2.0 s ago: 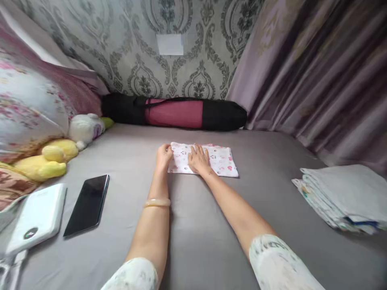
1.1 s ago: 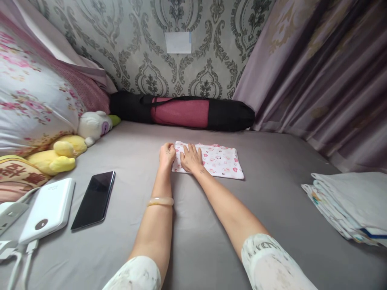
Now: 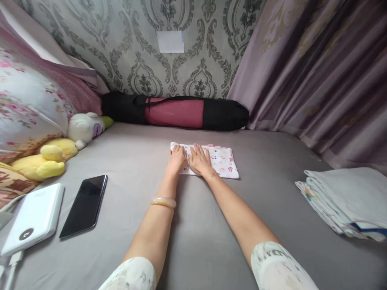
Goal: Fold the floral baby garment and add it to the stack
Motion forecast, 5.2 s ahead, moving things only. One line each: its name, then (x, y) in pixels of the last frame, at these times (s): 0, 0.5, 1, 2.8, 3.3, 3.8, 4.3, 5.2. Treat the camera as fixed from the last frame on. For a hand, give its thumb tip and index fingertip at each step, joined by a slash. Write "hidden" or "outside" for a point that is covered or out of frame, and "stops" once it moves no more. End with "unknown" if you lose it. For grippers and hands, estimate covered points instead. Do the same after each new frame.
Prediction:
white and pink floral baby garment: (204, 160) (202, 160) (202, 160) (203, 160) (202, 159) (209, 142) (207, 194) (202, 187)
left hand: (186, 152)/(186, 151) (191, 153)/(188, 149) (189, 152)/(184, 148) (185, 151)/(186, 147) (187, 151)/(187, 145) (184, 132)/(181, 128) (163, 203)/(177, 198) (204, 182)/(204, 173)
right hand: (190, 155)/(191, 148) (202, 156)/(204, 148) (215, 154)/(219, 147) (223, 152)/(223, 150) (226, 150)/(226, 147) (247, 140)/(245, 134) (252, 211)/(239, 207) (206, 186)/(203, 172)

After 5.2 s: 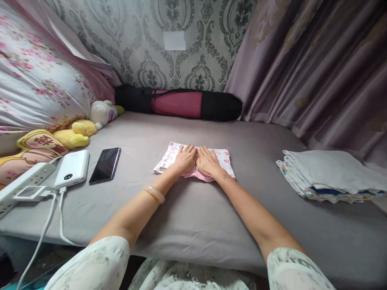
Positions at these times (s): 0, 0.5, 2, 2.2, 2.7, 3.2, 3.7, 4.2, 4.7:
left hand: (197, 156)/(198, 151) (196, 156)/(195, 151) (185, 153)/(182, 148) (190, 154)/(186, 149) (192, 156)/(189, 151) (197, 161)/(194, 154) (178, 155)/(181, 151) (175, 155)/(180, 151) (180, 155)/(180, 149)
right hand: (198, 159)/(197, 149) (200, 157)/(201, 150) (213, 155)/(218, 150) (209, 155)/(213, 149) (207, 156)/(209, 150) (203, 158)/(205, 152) (191, 157)/(194, 151) (183, 157)/(187, 150) (186, 160)/(188, 151)

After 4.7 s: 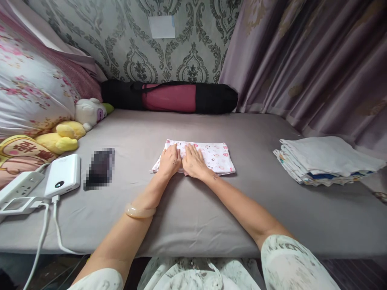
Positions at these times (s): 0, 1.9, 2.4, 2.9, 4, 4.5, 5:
white and pink floral baby garment: (195, 157) (196, 160) (222, 146) (329, 135) (337, 153) (329, 154) (331, 153)
left hand: (179, 152)/(178, 146) (176, 156)/(165, 156) (200, 132)/(193, 132) (301, 130)/(284, 134) (318, 159)/(300, 156) (309, 164)/(302, 155) (312, 164)/(303, 154)
right hand: (186, 156)/(186, 146) (223, 156)/(230, 158) (250, 145)/(256, 146) (364, 124)/(357, 129) (356, 145)/(365, 142) (353, 152)/(375, 146) (352, 145)/(352, 146)

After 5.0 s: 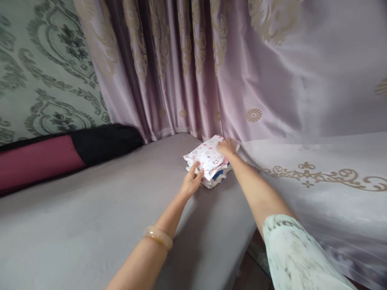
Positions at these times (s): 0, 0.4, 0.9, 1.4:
left hand: (204, 170)/(199, 163) (178, 194)/(173, 181) outside unknown
right hand: (218, 143)/(221, 142) (201, 154)/(203, 149) (189, 156)/(188, 148) (154, 215)/(151, 201)

